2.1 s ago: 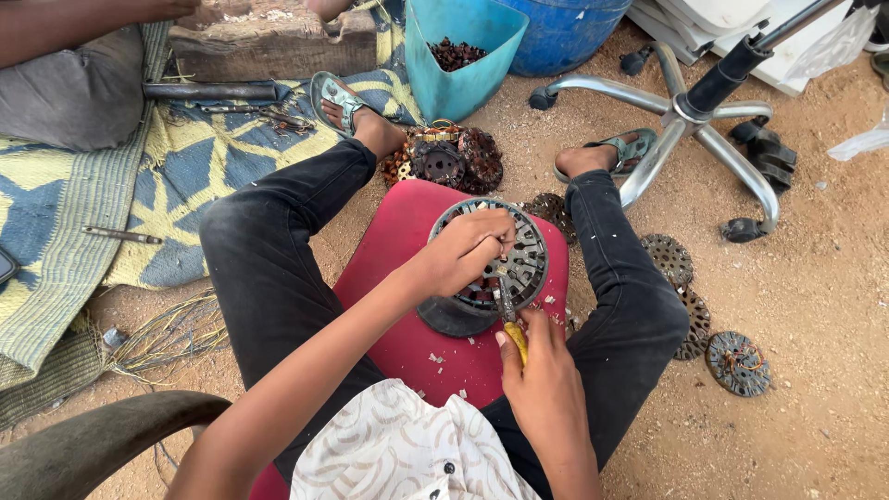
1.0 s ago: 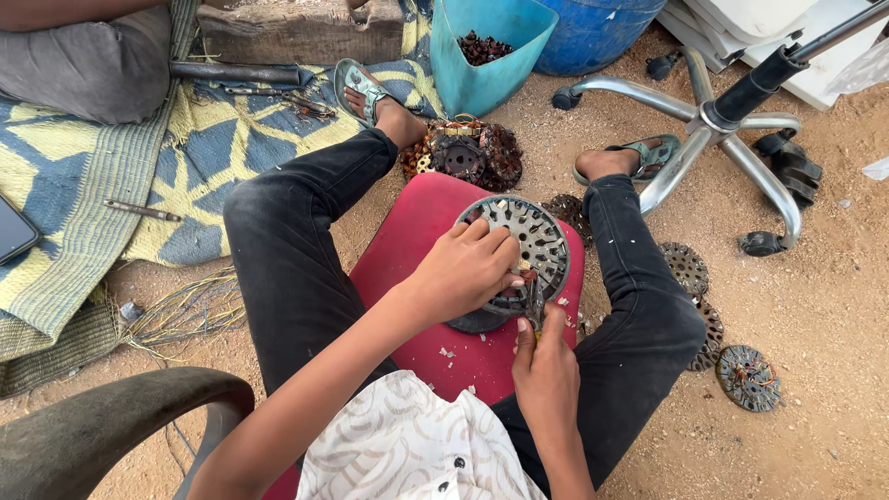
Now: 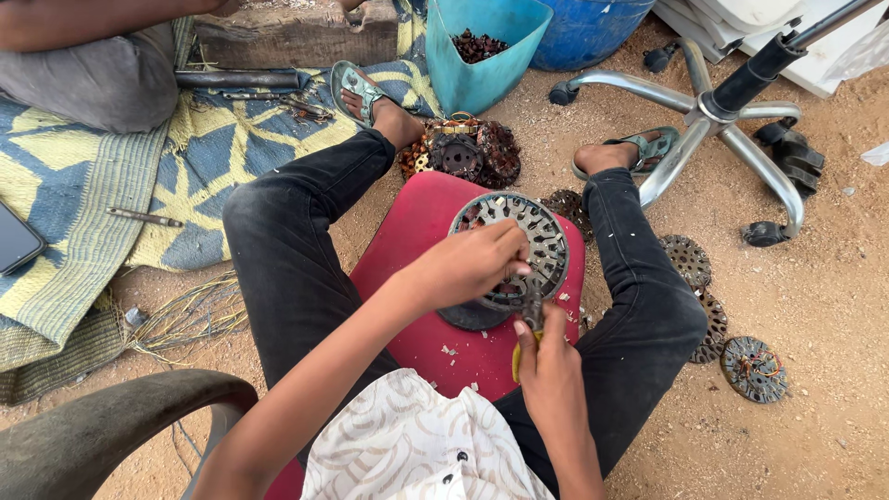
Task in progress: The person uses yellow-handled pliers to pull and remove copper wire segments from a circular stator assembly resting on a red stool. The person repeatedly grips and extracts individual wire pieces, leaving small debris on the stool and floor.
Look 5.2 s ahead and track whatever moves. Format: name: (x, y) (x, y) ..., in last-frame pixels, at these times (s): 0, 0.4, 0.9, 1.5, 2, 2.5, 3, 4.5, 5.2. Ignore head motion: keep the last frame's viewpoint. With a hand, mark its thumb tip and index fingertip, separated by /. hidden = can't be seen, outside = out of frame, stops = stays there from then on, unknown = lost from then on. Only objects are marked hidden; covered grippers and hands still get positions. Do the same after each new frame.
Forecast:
yellow-handled pliers: (532, 328) (557, 330) (537, 324) (532, 329) (524, 326) (532, 330) (542, 319) (534, 324) (544, 342)
round slotted metal stator: (511, 249) (511, 248) (507, 248) (509, 248) (506, 247) (510, 248) (510, 249) (513, 252) (490, 243)
left hand: (526, 275)/(516, 257) (523, 271)/(514, 254) (497, 268)/(499, 253) (502, 268)/(505, 253) (499, 266)/(503, 251) (507, 268)/(506, 251) (502, 262)/(507, 249) (521, 213)/(519, 199) (470, 212)/(471, 176)
right hand: (521, 326)/(537, 320) (549, 329)/(570, 330) (552, 333)/(543, 328) (554, 332)/(519, 328) (541, 325)/(503, 324) (535, 343)/(525, 336) (541, 341)/(536, 338) (540, 344)/(544, 347) (548, 355)/(557, 354)

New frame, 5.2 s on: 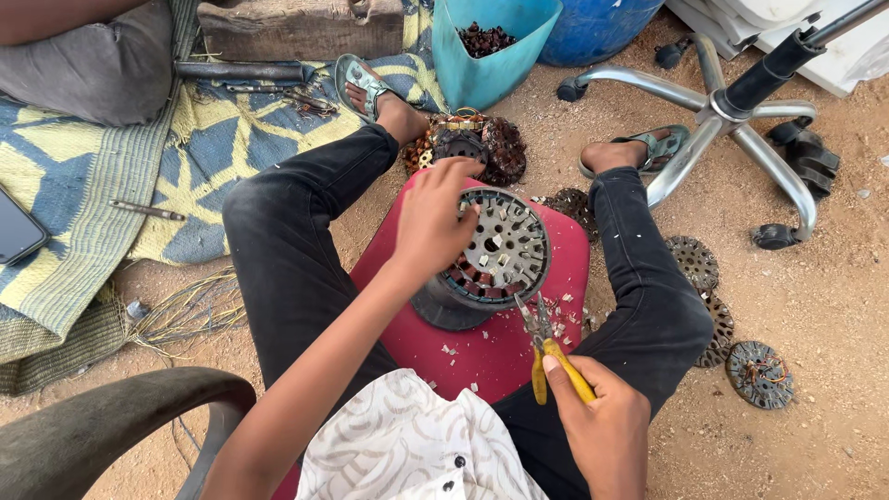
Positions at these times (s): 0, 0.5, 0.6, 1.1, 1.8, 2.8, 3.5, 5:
yellow-handled pliers: (546, 346) (537, 327) (533, 321) (545, 321) (536, 351) (483, 369) (493, 336) (493, 336)
left hand: (473, 212)/(475, 175) (536, 248)/(533, 216) (531, 299)/(543, 248) (527, 256)/(542, 238) (518, 300)/(528, 271) (535, 276)/(532, 257) (525, 241)/(524, 251) (527, 257)/(517, 249)
right hand: (550, 359)/(559, 358) (524, 331)/(547, 314) (524, 323)/(536, 316) (532, 330)/(545, 320) (533, 367)/(548, 339) (492, 384)/(494, 363) (570, 154)/(575, 147) (596, 148)/(593, 154)

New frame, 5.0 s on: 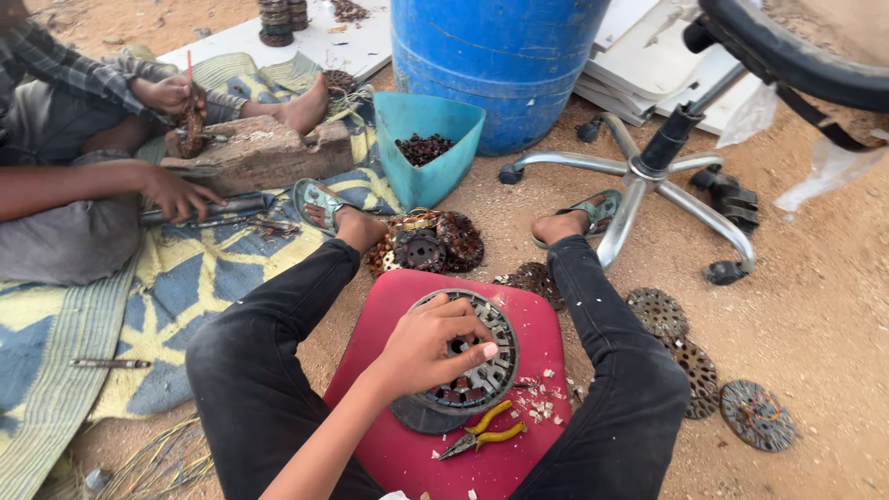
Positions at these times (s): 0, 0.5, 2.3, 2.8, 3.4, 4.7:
yellow-handled pliers: (481, 435) (481, 435) (481, 435) (471, 434) (459, 439) (513, 443)
left hand: (492, 353)/(483, 345) (497, 355)/(486, 343) (480, 352)/(477, 345) (459, 333)/(472, 320) (480, 370)/(478, 348) (477, 339)/(484, 333)
right hand: (542, 227)/(542, 231) (542, 229)/(541, 231) (533, 232)/(538, 227) (492, 447)/(493, 440) (472, 449)/(485, 435) (526, 471)/(530, 440)

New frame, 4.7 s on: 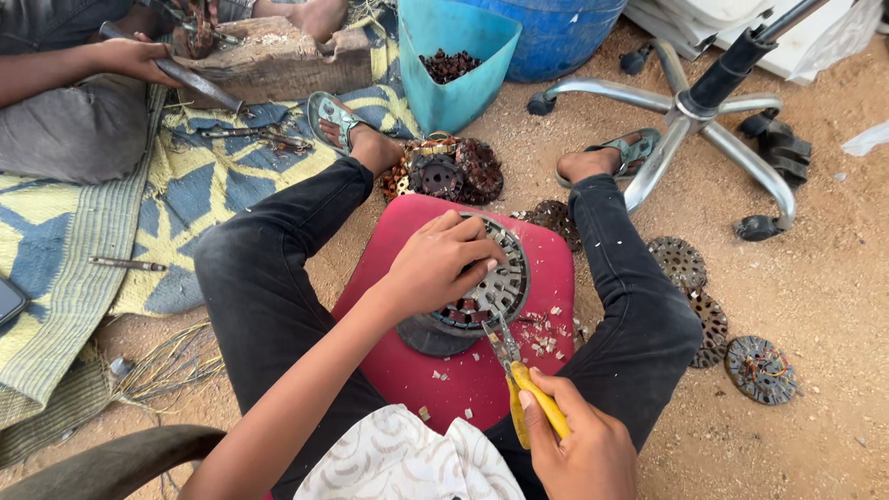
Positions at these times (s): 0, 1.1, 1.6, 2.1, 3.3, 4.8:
yellow-handled pliers: (515, 369) (511, 370) (500, 354) (503, 356) (498, 340) (488, 342)
left hand: (489, 267)/(497, 262) (496, 267)/(497, 259) (483, 310)/(507, 276) (476, 346)/(495, 308) (500, 321)/(497, 295) (485, 236)/(486, 240)
right hand: (525, 397)/(532, 370) (514, 389)/(526, 369) (503, 366)/(518, 360) (500, 368)/(512, 359) (503, 339)/(486, 341) (482, 334)/(497, 335)

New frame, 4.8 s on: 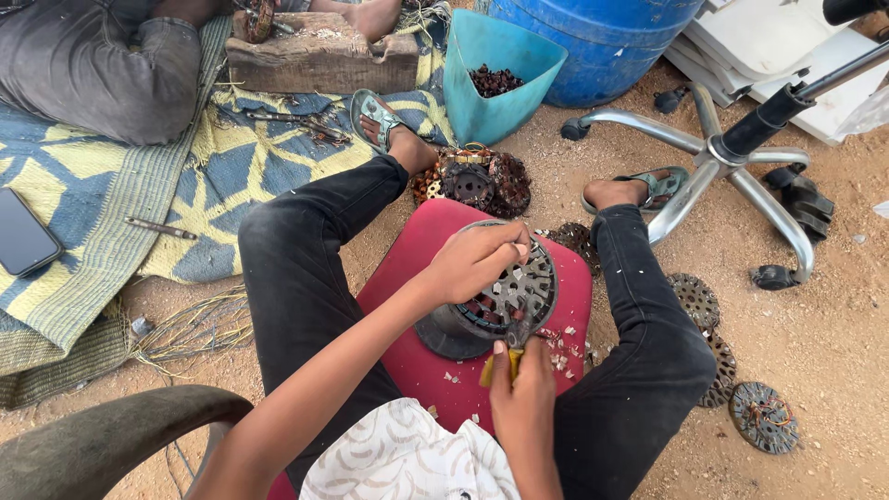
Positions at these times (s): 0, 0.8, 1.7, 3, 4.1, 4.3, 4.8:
yellow-handled pliers: (513, 350) (512, 390) (513, 385) (536, 355) (526, 342) stops
left hand: (517, 248)/(516, 253) (470, 181)/(480, 217) (549, 257)/(524, 249) (529, 239)/(505, 241) (529, 236)/(513, 228) (531, 239)/(513, 239) (540, 256)/(520, 246)
right hand: (500, 343)/(514, 346) (512, 404)/(524, 375) (508, 394)/(527, 364) (529, 371)/(545, 348) (524, 356)/(539, 342) (514, 353)/(524, 342) (523, 348)/(515, 347)

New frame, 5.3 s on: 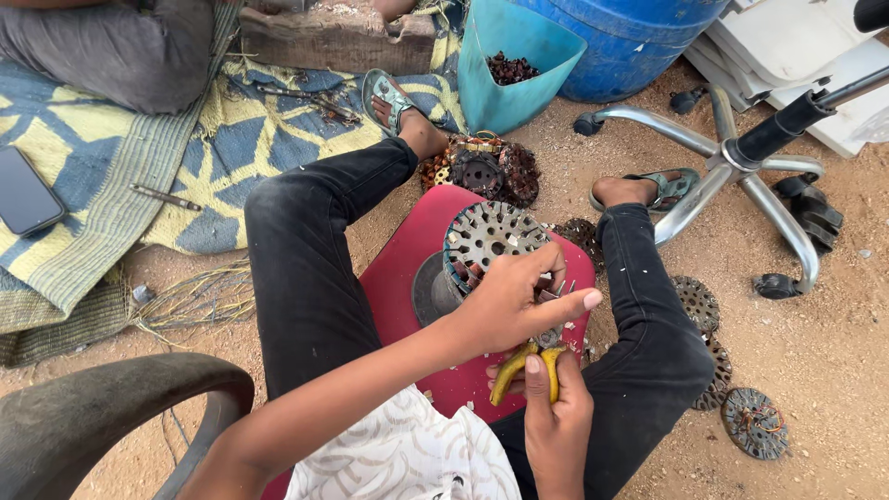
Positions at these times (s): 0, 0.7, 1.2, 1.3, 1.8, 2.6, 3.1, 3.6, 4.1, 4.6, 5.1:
yellow-handled pliers: (540, 351) (531, 338) (525, 328) (524, 332) (512, 338) (503, 355) (521, 374) (470, 383) (516, 368) (531, 367) (537, 360)
round slotted metal stator: (496, 249) (502, 267) (502, 270) (499, 262) (495, 265) (495, 263) (505, 260) (505, 260) (499, 257) (503, 249) (504, 249)
bunch of copper wire pieces: (545, 287) hidden hidden hidden (509, 213) (508, 214) (480, 248) (446, 289) (495, 197) hidden hidden
left hand: (589, 301)/(551, 287) (546, 227)/(523, 220) (553, 226)/(531, 222) (552, 223)/(526, 221) (545, 223)/(516, 224) (543, 227)/(509, 226) (526, 204)/(515, 237) (483, 259)/(471, 290) (525, 202)/(504, 196) (501, 191)/(485, 192) (503, 190)/(486, 190)
right hand: (534, 357)/(522, 362) (530, 354)/(546, 333) (518, 337)/(538, 325) (517, 344)/(532, 338) (503, 354)/(508, 373) (487, 357)/(499, 367) (500, 379)/(495, 376) (460, 397)/(476, 380) (501, 380)/(511, 379) (529, 382)/(540, 368) (540, 382)/(543, 364)

